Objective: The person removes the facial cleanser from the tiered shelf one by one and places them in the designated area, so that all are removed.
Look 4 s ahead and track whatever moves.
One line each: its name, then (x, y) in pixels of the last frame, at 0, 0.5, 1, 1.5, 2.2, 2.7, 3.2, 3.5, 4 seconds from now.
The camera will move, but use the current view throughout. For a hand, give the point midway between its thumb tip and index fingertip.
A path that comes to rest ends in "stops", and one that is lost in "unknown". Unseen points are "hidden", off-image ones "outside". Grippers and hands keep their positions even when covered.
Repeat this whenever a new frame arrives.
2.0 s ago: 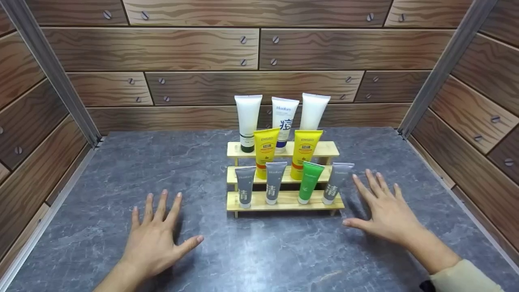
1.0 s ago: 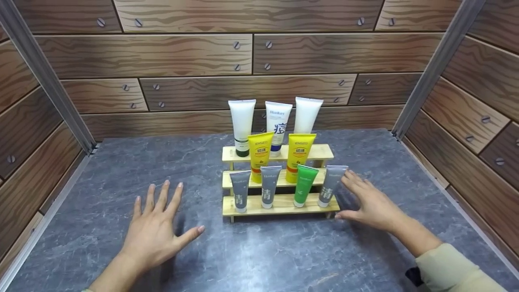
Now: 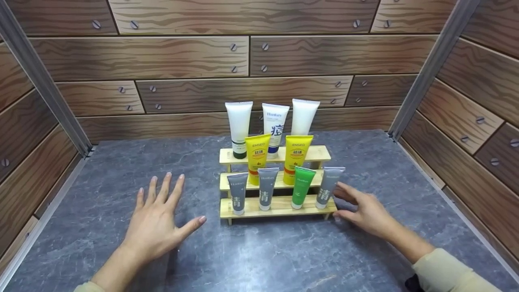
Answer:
white tube with dark green cap: (239, 129) (239, 129) (239, 129) (239, 129) (240, 129) (223, 130) (197, 134) (188, 140) (184, 152)

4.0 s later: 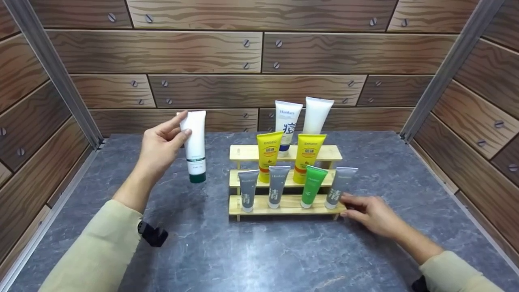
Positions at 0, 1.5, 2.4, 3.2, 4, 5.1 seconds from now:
white tube with dark green cap: (195, 147) (208, 163) (214, 173) (216, 175) stops
left hand: (200, 126) (213, 145) (219, 154) (223, 157) (225, 161) (225, 167)

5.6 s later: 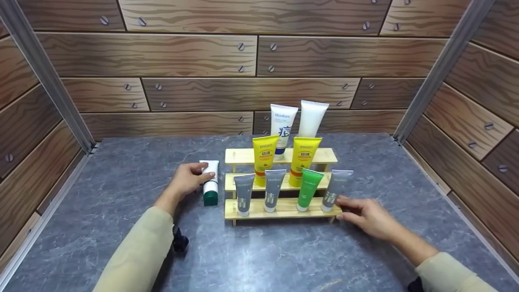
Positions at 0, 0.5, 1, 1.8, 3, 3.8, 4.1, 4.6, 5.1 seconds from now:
white tube with blue band and lettering: (281, 131) (281, 131) (281, 131) (281, 131) (282, 132) (283, 131) (279, 128) (258, 115) (232, 109)
left hand: (220, 171) (213, 163) (220, 146) (256, 120) (292, 123) (290, 124) (288, 121) (269, 107) (243, 97)

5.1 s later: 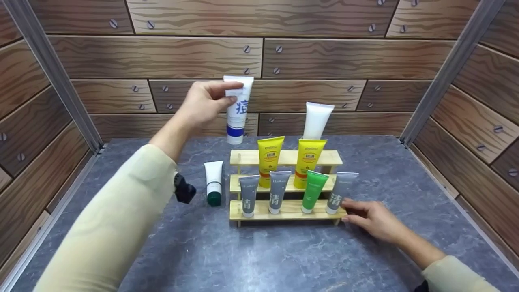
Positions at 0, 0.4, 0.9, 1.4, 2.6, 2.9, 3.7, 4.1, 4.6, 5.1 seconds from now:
white tube with blue band and lettering: (237, 110) (216, 107) (195, 115) (185, 126) (178, 148) (180, 154) (184, 162) (185, 167) (190, 175) (193, 178)
left hand: (248, 99) (227, 95) (205, 101) (195, 112) (187, 132) (188, 137) (191, 146) (193, 151) (198, 159) (201, 162)

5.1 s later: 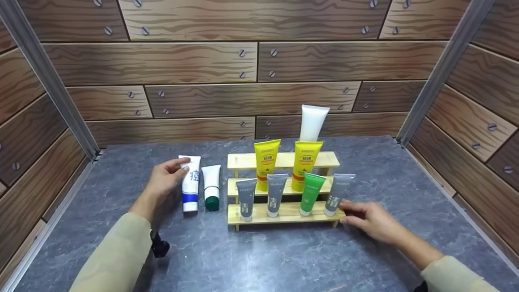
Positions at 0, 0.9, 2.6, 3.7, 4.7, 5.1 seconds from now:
left hand: (199, 167) (199, 171) (201, 175) (198, 177) (199, 145) (232, 124)

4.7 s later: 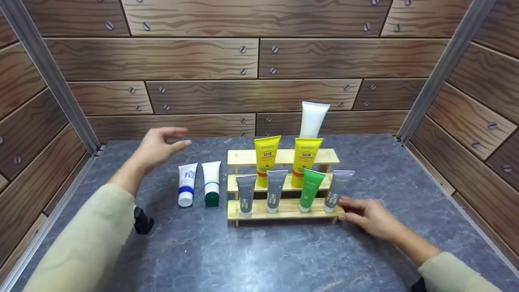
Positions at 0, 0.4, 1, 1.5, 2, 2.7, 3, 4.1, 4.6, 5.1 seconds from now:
white tube with dark green cap: (310, 128) (310, 128) (310, 128) (310, 128) (309, 130) (309, 129) (306, 128) (261, 103) (226, 100) (201, 100)
left hand: (200, 141) (233, 121) (291, 112) (316, 113) (321, 119) (318, 123) (317, 120) (269, 90) (233, 85) (206, 84)

